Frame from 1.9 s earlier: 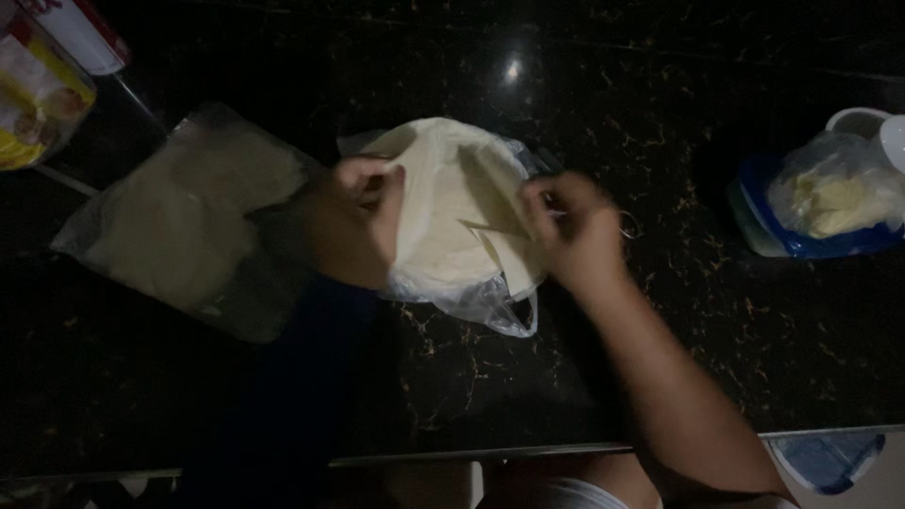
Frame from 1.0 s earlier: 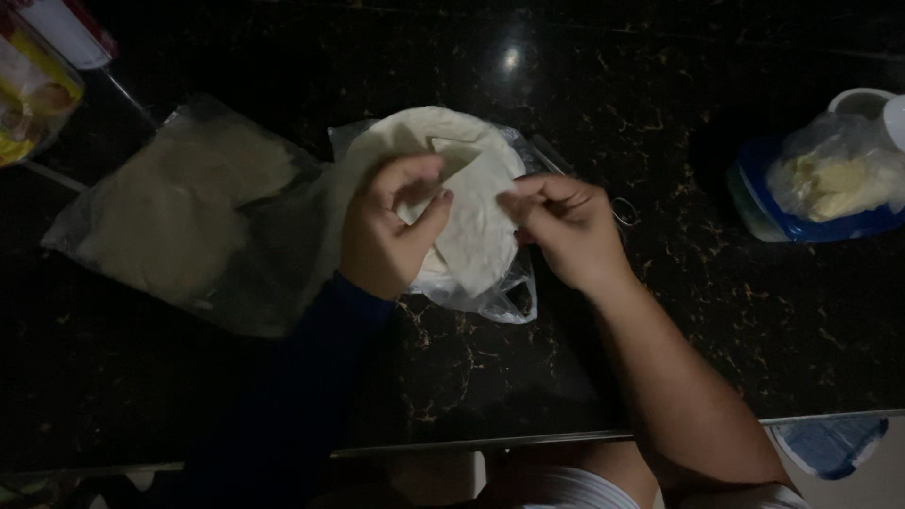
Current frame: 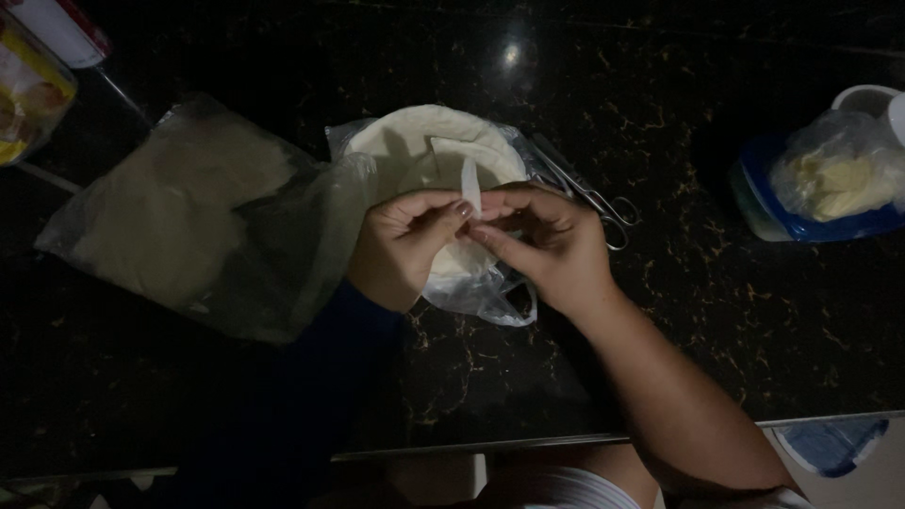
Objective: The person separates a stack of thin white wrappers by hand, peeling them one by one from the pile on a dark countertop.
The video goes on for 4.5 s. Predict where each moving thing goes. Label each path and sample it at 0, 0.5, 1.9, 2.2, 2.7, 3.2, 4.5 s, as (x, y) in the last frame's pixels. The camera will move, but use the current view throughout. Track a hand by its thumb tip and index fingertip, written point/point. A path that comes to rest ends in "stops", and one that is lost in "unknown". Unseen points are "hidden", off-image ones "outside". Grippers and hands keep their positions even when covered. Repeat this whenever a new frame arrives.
thin white wedge-shaped wrapper: (471, 201) (479, 212) (479, 231) (480, 247) (473, 235) (477, 235) (471, 210)
left hand: (457, 211)/(471, 203) (474, 227)/(478, 215) (464, 230)/(469, 208) (480, 235)/(461, 238) (463, 220)/(451, 217) (466, 216)/(467, 206) (441, 217)/(423, 207)
right hand: (484, 234)/(480, 199) (507, 223)/(497, 209) (495, 228)/(490, 215) (483, 241)/(488, 224) (498, 215)/(497, 209) (482, 224)/(479, 201) (510, 189)/(518, 185)

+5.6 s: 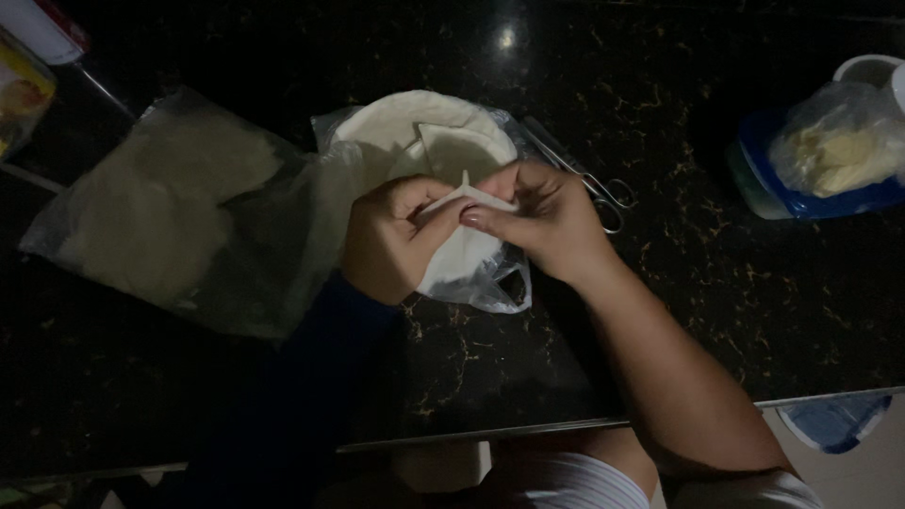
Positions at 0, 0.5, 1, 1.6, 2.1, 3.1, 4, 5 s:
thin white wedge-shaped wrapper: (465, 199) (444, 183) (476, 274) (344, 157) (317, 124) hidden hidden hidden
thin white wedge-shaped wrapper: (461, 153) (461, 153) (461, 153) (461, 153) (418, 160) (488, 181) (452, 225) (435, 177)
left hand: (457, 208)/(458, 198) (386, 158)/(384, 166) (442, 192)/(451, 201) (334, 152)/(323, 134) (296, 124)/(276, 97) (425, 189)/(422, 187) (479, 240)/(473, 222) (384, 178)/(390, 174)
right hand: (474, 217)/(477, 198) (544, 136)/(554, 143) (500, 251)/(496, 233) (501, 187)/(495, 169) (419, 196)/(385, 175) (539, 167)/(535, 161) (499, 224)/(488, 206) (566, 148)/(558, 153)

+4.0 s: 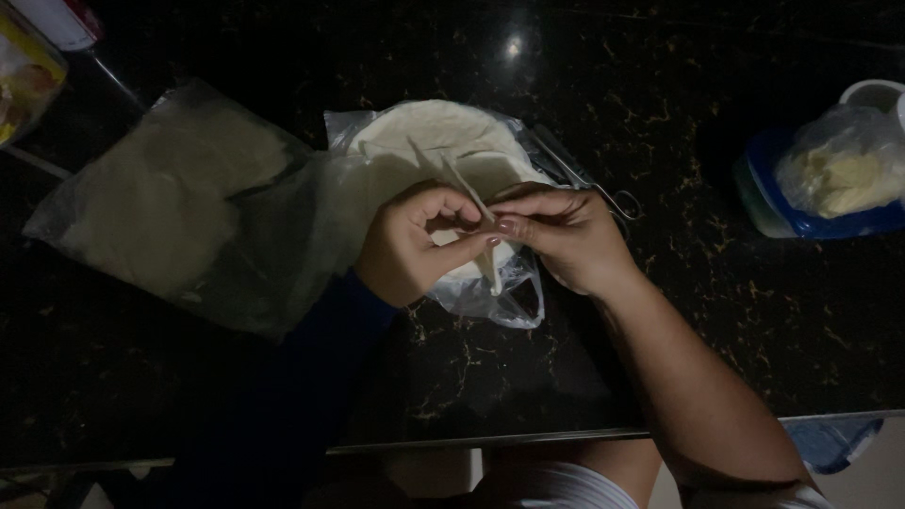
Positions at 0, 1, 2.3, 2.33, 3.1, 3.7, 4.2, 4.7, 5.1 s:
thin white wedge-shaped wrapper: (478, 223) (455, 176) (465, 229) (472, 237) (494, 233) stops
thin white wedge-shaped wrapper layers: hidden (520, 169) (481, 171) stops
left hand: (488, 241)/(482, 223) (394, 176)/(399, 173) (432, 201)/(429, 200) (442, 207)/(438, 203) (476, 234)/(481, 223) (478, 236)/(481, 224) (478, 239)/(479, 233) (479, 237)/(478, 232) (464, 216)/(461, 209)
right hand: (508, 226)/(497, 208) (575, 152)/(567, 158) (493, 245)/(485, 213) (492, 247)/(483, 215) (501, 235)/(499, 221) (503, 237)/(497, 223) (498, 239)/(499, 224) (496, 252)/(494, 227) (509, 223)/(510, 217)

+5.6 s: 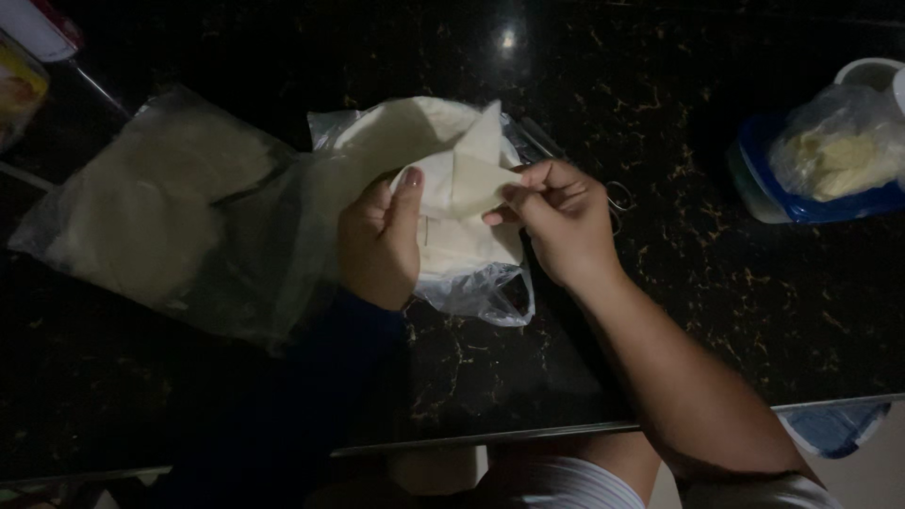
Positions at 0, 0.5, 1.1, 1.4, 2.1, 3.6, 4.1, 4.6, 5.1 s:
thin white wedge-shaped wrapper: (458, 177) (476, 207) (396, 175) (441, 229) (507, 177) (486, 200) (480, 208) (487, 246) (485, 246)
left hand: (412, 181)/(436, 183) (452, 200)/(463, 197) (358, 146)/(364, 180) (419, 185)/(436, 198) (447, 217)/(455, 219) (457, 212)/(455, 196) (449, 208)/(459, 210) (456, 226)/(464, 227) (459, 222)/(469, 212)
right hand: (512, 189)/(508, 186) (489, 198)/(479, 204) (515, 190)/(524, 155) (480, 223)/(488, 142) (554, 163)/(541, 159) (519, 195)/(502, 186) (505, 217)/(501, 212) (513, 228)/(497, 218) (492, 234)/(484, 209)

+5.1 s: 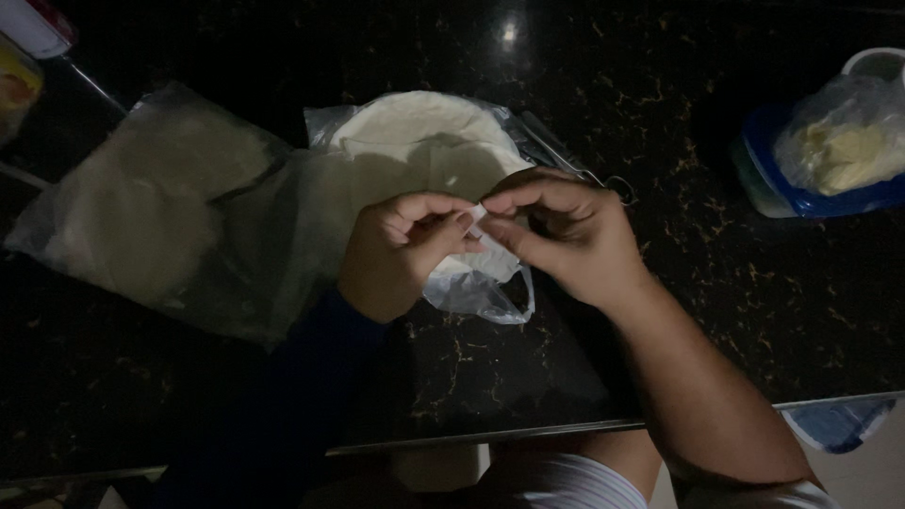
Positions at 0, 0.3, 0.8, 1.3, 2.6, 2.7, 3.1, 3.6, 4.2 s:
thin white wedge-shaped wrapper: (489, 243) (484, 248) (487, 257) (488, 257) (497, 195) (496, 191) (479, 213) (483, 220) (488, 226)
left hand: (463, 219)/(473, 208) (464, 225)/(477, 212) (479, 232)/(489, 218) (478, 233)/(494, 218) (421, 189)/(433, 178) (413, 190)/(412, 159) (465, 213)/(471, 195) (470, 217)/(471, 205) (473, 223)/(475, 214)
right hand: (497, 231)/(489, 206) (495, 230)/(494, 204) (496, 221)/(507, 212) (504, 220)/(502, 211) (541, 177)/(534, 172) (535, 180)/(528, 175) (486, 230)/(483, 202) (494, 222)/(488, 208) (499, 221)/(495, 213)

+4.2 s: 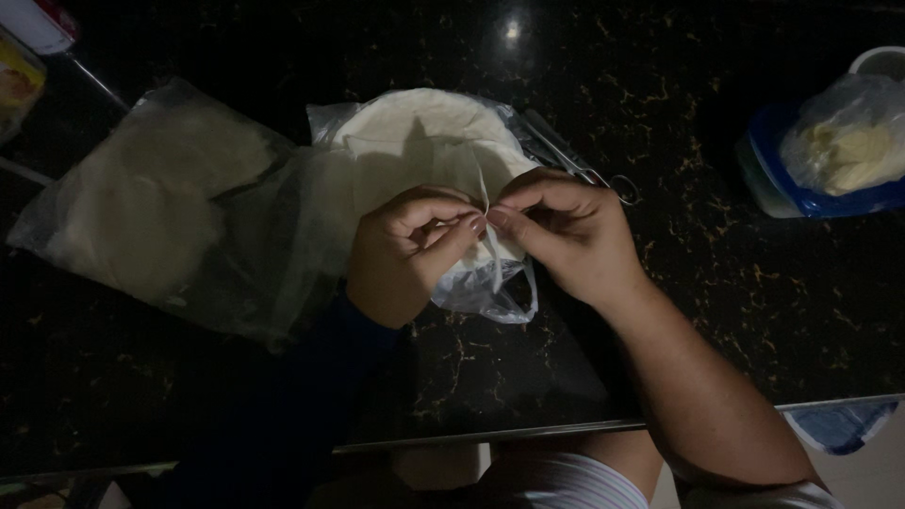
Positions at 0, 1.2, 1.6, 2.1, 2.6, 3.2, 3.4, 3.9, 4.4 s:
thin white wedge-shaped wrapper: (489, 226) (479, 247) (479, 251) (479, 252) (482, 255) stops
left hand: (474, 223)/(476, 214) (477, 235)/(470, 228) (481, 239)/(471, 229) (483, 244)/(474, 233) (482, 240)/(475, 231) (482, 243)/(478, 234) (487, 240)/(477, 231) stops
right hand: (500, 221)/(496, 213) (506, 228)/(493, 224) (508, 228)/(494, 226) (506, 229)/(496, 228) (507, 228)/(496, 228) (503, 228)/(495, 225) (504, 230)/(496, 226) (507, 232)/(502, 226) (502, 242)/(499, 227)

